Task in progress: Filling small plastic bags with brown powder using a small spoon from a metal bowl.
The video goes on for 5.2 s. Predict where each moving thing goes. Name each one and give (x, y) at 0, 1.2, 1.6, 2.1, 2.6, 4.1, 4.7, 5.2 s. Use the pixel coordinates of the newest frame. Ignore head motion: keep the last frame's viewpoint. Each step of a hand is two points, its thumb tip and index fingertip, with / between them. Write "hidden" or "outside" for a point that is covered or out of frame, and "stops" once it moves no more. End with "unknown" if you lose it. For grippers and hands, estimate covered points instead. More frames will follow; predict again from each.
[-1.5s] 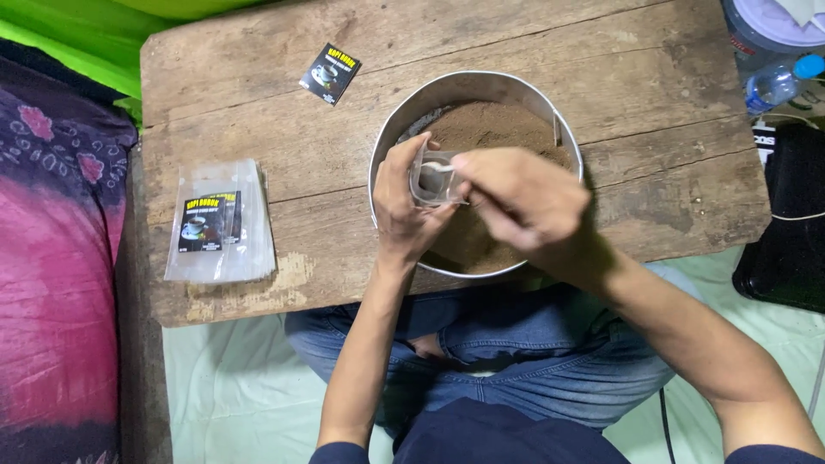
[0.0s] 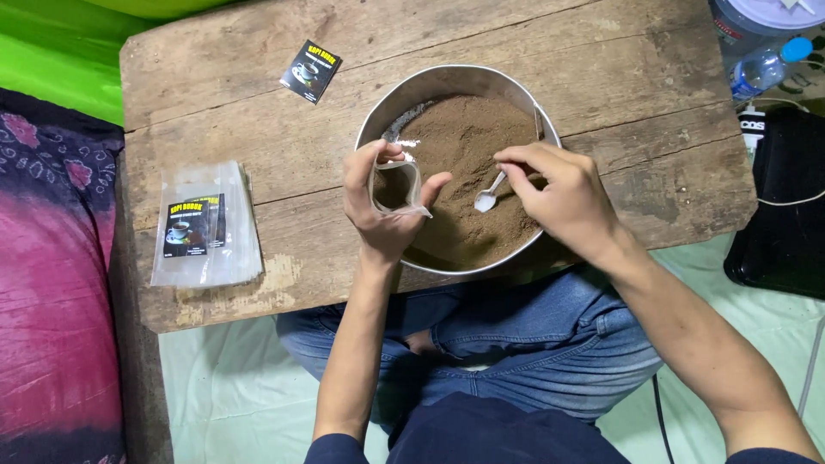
small metal spoon: (494, 187) (508, 146) (512, 130) (506, 144) (513, 156) (481, 136) (528, 132) (558, 130)
clear plastic pouch with brown powder: (396, 188) (399, 185) (400, 185) (401, 186) (402, 185) (412, 178) (409, 177) (405, 180)
left hand: (451, 171)/(380, 140) (444, 166)/(382, 138) (444, 172)/(385, 141) (446, 169)/(387, 139) (447, 167)/(390, 140) (454, 174)/(395, 134) stops
right hand: (508, 163)/(499, 159) (531, 117)/(522, 118) (536, 99)/(525, 93) (535, 116)/(524, 115) (533, 133)/(522, 134) (533, 115)/(535, 108) (559, 106)/(551, 101) (591, 104)/(598, 82)

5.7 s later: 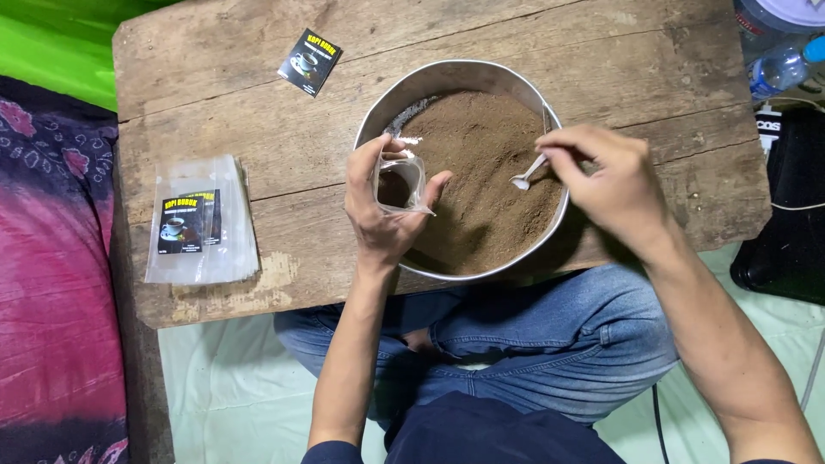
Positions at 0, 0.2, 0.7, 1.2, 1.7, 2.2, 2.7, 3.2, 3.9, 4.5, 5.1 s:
small metal spoon: (531, 170) (545, 154) (564, 133) (562, 134) (492, 143) (509, 118) (533, 142) (525, 166) (554, 133) (538, 156) (548, 130)
clear plastic pouch with brown powder: (401, 184) (402, 183) (403, 182) (404, 182) (416, 184) (376, 166) (351, 159) (394, 197) (417, 200) stops
left hand: (448, 171)/(386, 133) (449, 174)/(388, 134) (451, 175)/(389, 135) (452, 174)/(390, 135) (469, 194)/(406, 135) (433, 171)/(365, 114) (349, 118)/(292, 78) (447, 172)/(382, 155) (461, 181)/(407, 151) stops
right hand: (549, 146)/(541, 145) (575, 124)/(567, 114) (600, 108)/(603, 92) (596, 110)/(599, 93) (551, 127)/(553, 113) (575, 93)/(585, 79) (571, 117)/(576, 101) (538, 154)/(523, 150) (587, 98)/(581, 87) (559, 128)/(544, 121) (583, 103)/(584, 85)

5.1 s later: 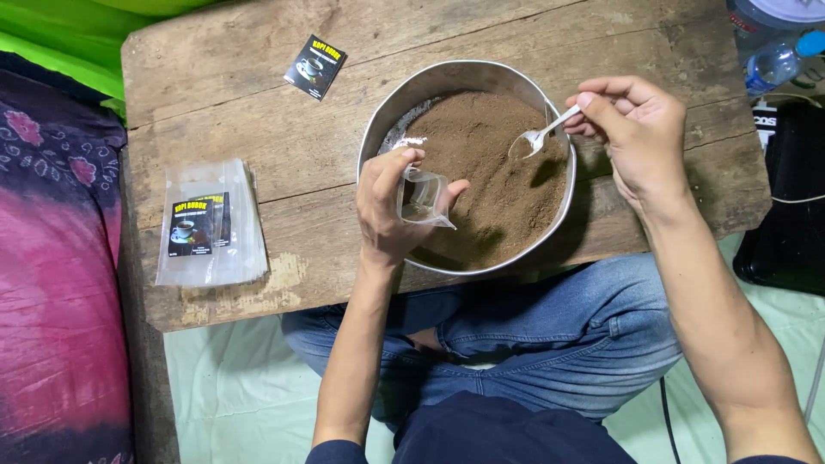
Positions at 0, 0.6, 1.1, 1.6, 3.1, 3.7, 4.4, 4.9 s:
small metal spoon: (548, 129) (542, 127) (438, 177) (510, 166) (536, 136) (495, 128) (541, 137) (541, 132)
clear plastic pouch with brown powder: (423, 198) (423, 198) (429, 190) (362, 164) (409, 190) (414, 181) (407, 179) (404, 182)
left hand: (463, 179)/(412, 152) (464, 181)/(412, 152) (464, 185)/(420, 139) (427, 150)/(342, 105) (446, 170)/(392, 147) (456, 173)/(399, 136) (452, 172)/(394, 134) (447, 172)/(389, 138)
right hand: (582, 102)/(583, 85) (579, 97)/(588, 75) (488, 198)/(468, 184) (528, 153)/(514, 151) (576, 106)/(587, 86) (548, 101)/(554, 90) (577, 108)/(574, 93) (577, 106)/(578, 89)

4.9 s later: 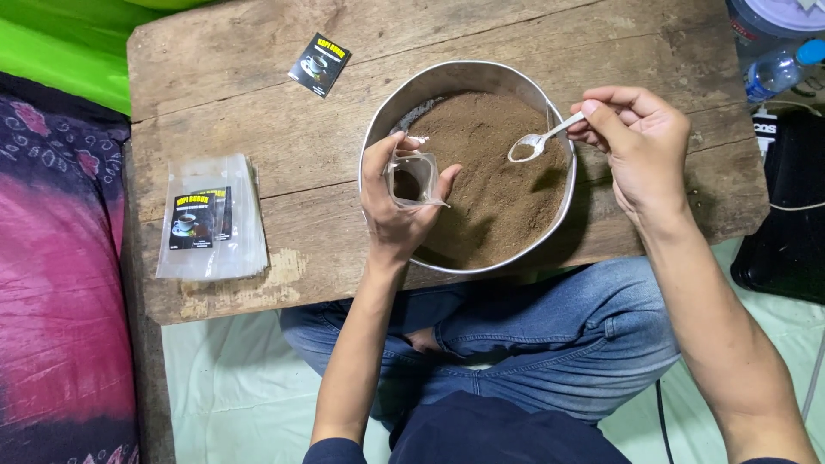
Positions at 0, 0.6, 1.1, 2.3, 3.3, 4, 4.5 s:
small metal spoon: (549, 134) (432, 171) (528, 169) (546, 133) stops
clear plastic pouch with brown powder: (412, 179) (429, 182) (405, 175) (440, 152) (430, 162) (441, 131) (454, 143)
left hand: (455, 171)/(400, 135) (467, 182)/(416, 134) (459, 169)/(394, 125) (474, 214)/(450, 177) (454, 210)/(440, 182) (443, 191)/(439, 178) (452, 194)/(442, 186)
right hand: (587, 109)/(587, 92) (466, 195)/(456, 183) (544, 161)/(528, 150) (481, 204)/(472, 179) (459, 213)/(458, 202) (470, 191)/(462, 167) (470, 202)/(466, 171)

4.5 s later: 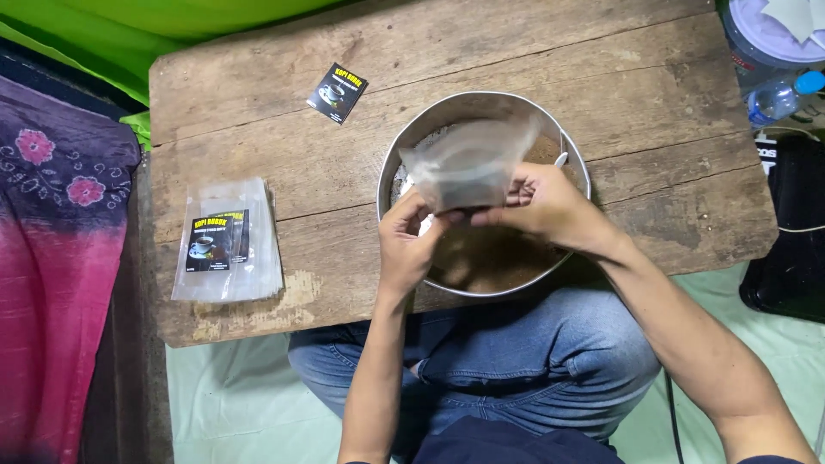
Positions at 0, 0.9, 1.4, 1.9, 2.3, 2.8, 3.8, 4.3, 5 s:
clear plastic pouch with brown powder: (467, 168) (454, 174) (449, 161) (454, 159) (447, 164) (465, 163) (454, 155) (452, 156) (447, 150)
left hand: (465, 216)/(456, 208) (450, 211)/(438, 209) (427, 194)/(427, 188) (434, 196)/(435, 196) (435, 193)/(434, 194) (446, 194)/(447, 196) (429, 193)/(429, 190) (439, 202)/(436, 199) (430, 203)/(423, 197)
right hand: (483, 223)/(478, 194) (490, 198)/(485, 183) (490, 190)/(490, 178) (490, 172)/(497, 152) (469, 215)/(472, 209) (480, 191)/(482, 184) (484, 181)/(497, 172) (490, 171)/(502, 164) (484, 183)/(495, 173)

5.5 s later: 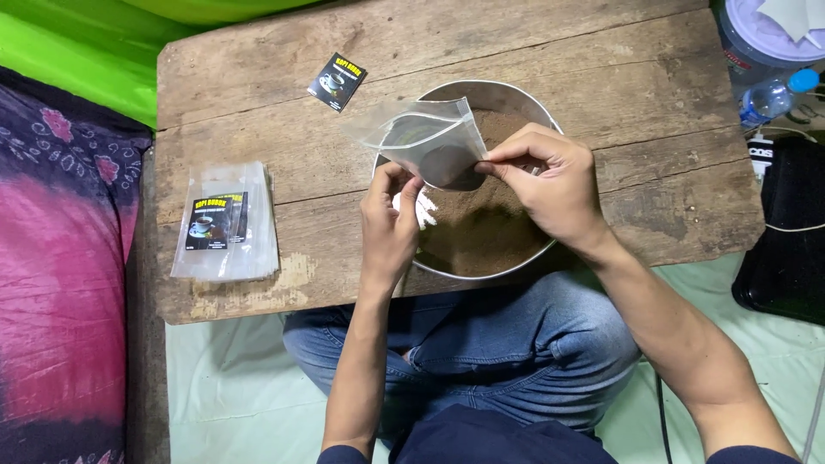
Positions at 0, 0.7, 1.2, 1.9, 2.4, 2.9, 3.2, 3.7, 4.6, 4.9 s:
clear plastic pouch with brown powder: (432, 143) (464, 151) (453, 133) (454, 135) (433, 161) (416, 138) (417, 131) (417, 137) (426, 149) (439, 158)
left hand: (419, 178)/(420, 172) (417, 184)/(418, 184) (439, 175)/(437, 174) (429, 181)/(427, 179) (464, 209)/(434, 171) (456, 204)/(429, 164) (452, 213)/(427, 159) (453, 214)/(419, 152) (449, 210)/(438, 187) (456, 215)/(445, 196)
right hand: (476, 166)/(485, 161) (482, 173)/(487, 169) (474, 163)/(478, 158) (471, 175)/(474, 168) (457, 186)/(459, 164) (445, 218)/(443, 139) (458, 211)/(451, 173) (452, 220)/(441, 159) (457, 217)/(446, 179) (459, 212)/(453, 192)

